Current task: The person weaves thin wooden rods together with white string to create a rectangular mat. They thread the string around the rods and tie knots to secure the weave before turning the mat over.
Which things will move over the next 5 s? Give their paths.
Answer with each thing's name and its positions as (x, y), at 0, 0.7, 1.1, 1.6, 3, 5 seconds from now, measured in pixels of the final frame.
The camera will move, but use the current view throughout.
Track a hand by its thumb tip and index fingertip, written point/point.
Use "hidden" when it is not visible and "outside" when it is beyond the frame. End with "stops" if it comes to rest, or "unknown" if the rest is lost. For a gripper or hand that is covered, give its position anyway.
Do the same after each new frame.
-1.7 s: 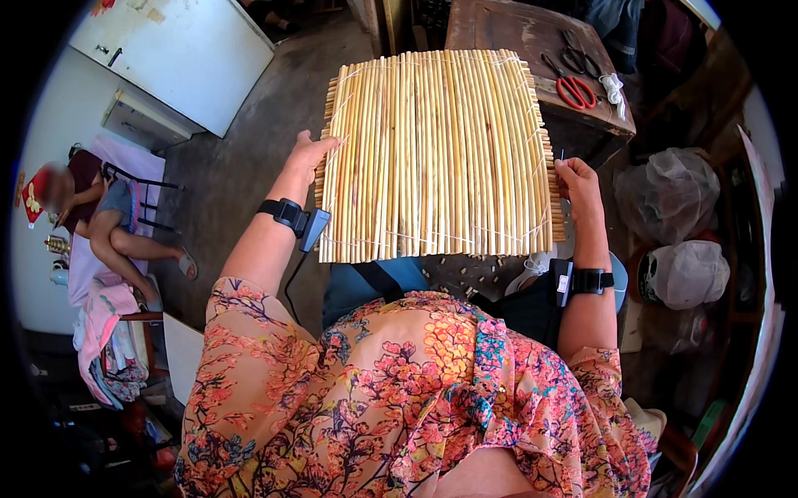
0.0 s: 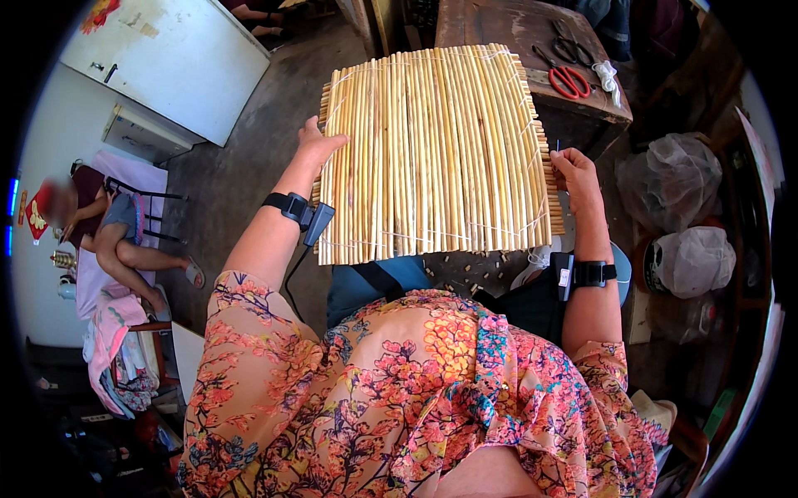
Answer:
left hand: (346, 138)/(314, 117) (347, 137)/(319, 116) (353, 136)/(324, 117) (357, 136)/(329, 111) (361, 138)/(345, 101) (361, 137)/(365, 125)

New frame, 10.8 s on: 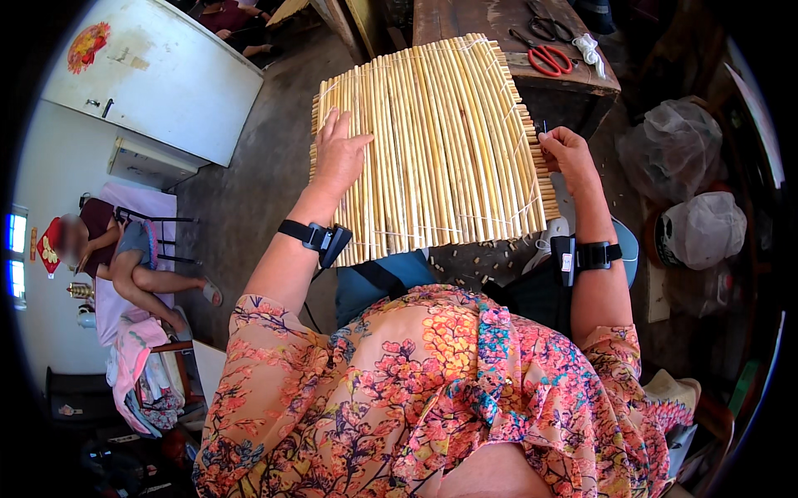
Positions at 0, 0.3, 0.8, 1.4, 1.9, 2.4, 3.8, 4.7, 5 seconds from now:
metal needle: (545, 127) (544, 127) (543, 126) (545, 126) (545, 126) (545, 126) (544, 128) (561, 131) (576, 139)

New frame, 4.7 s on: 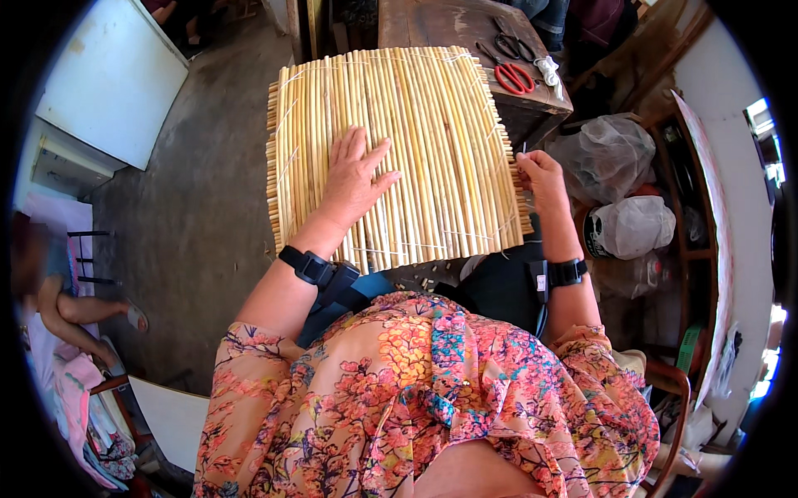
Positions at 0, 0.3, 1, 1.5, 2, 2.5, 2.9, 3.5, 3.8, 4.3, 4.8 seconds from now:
woven wooden rod mat: (389, 153) (399, 158) (392, 137) (393, 138) (396, 136) (396, 132) (393, 124) (388, 112) (386, 105) stops
length of white string: hidden hidden (587, 195) (638, 170) (645, 174) hidden hidden hidden hidden hidden hidden
left hand: (397, 175)/(386, 140) (404, 179)/(396, 144) (407, 161)/(400, 126) (409, 159)/(402, 124) (406, 158)/(398, 126) (402, 158)/(392, 126) unknown
right hand: (519, 154)/(519, 162) (531, 162)/(531, 171) (659, 171)/(655, 176) unknown

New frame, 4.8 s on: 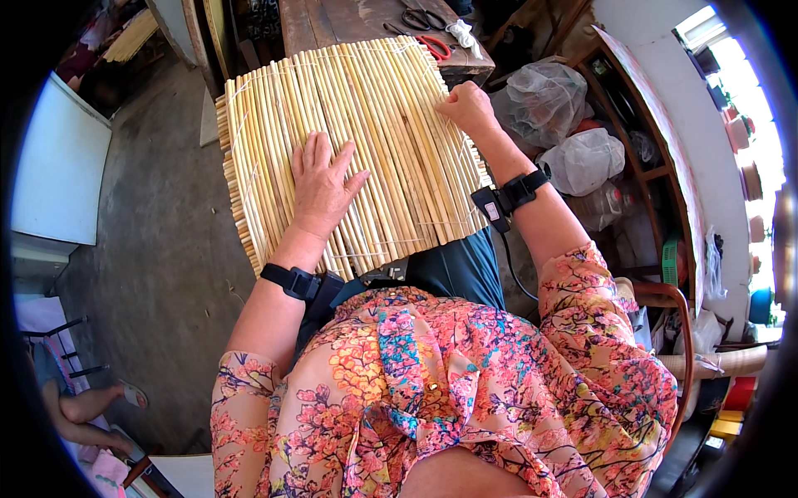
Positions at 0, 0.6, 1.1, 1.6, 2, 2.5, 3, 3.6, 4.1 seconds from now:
right hand: (439, 108)/(449, 107) (434, 101)/(446, 100) (426, 109)/(434, 106) (418, 113)/(426, 110) (411, 116)/(419, 114) (408, 117)/(416, 113) (404, 119)/(413, 116) (397, 119)/(411, 115) (392, 120)/(400, 116)

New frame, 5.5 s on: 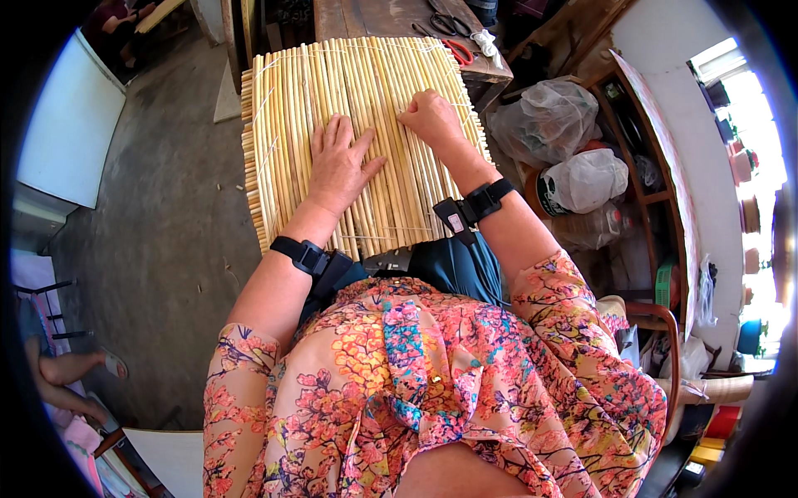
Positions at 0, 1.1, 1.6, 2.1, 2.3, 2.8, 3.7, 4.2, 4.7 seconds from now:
woven wooden rod mat: (367, 141) (366, 141) (368, 145) (368, 146) (365, 147) (368, 148) (361, 155) stops
length of white string: (463, 106) (458, 105) (455, 108) (453, 109) (451, 109) (452, 110) (449, 115) stops
left hand: (381, 158)/(370, 129) (381, 158)/(370, 129) (383, 161)/(372, 131) (383, 162)/(373, 132) (381, 163)/(372, 132) (384, 164)/(375, 132) (257, 154)/(256, 152) (265, 149)/(268, 148) (268, 151)/(268, 150)
right hand: (403, 115)/(411, 114) (389, 118)/(400, 115) (388, 118)/(395, 117) (383, 120)/(394, 117) (383, 120)/(391, 117) (380, 120)/(386, 117) (380, 130)/(393, 128) stops

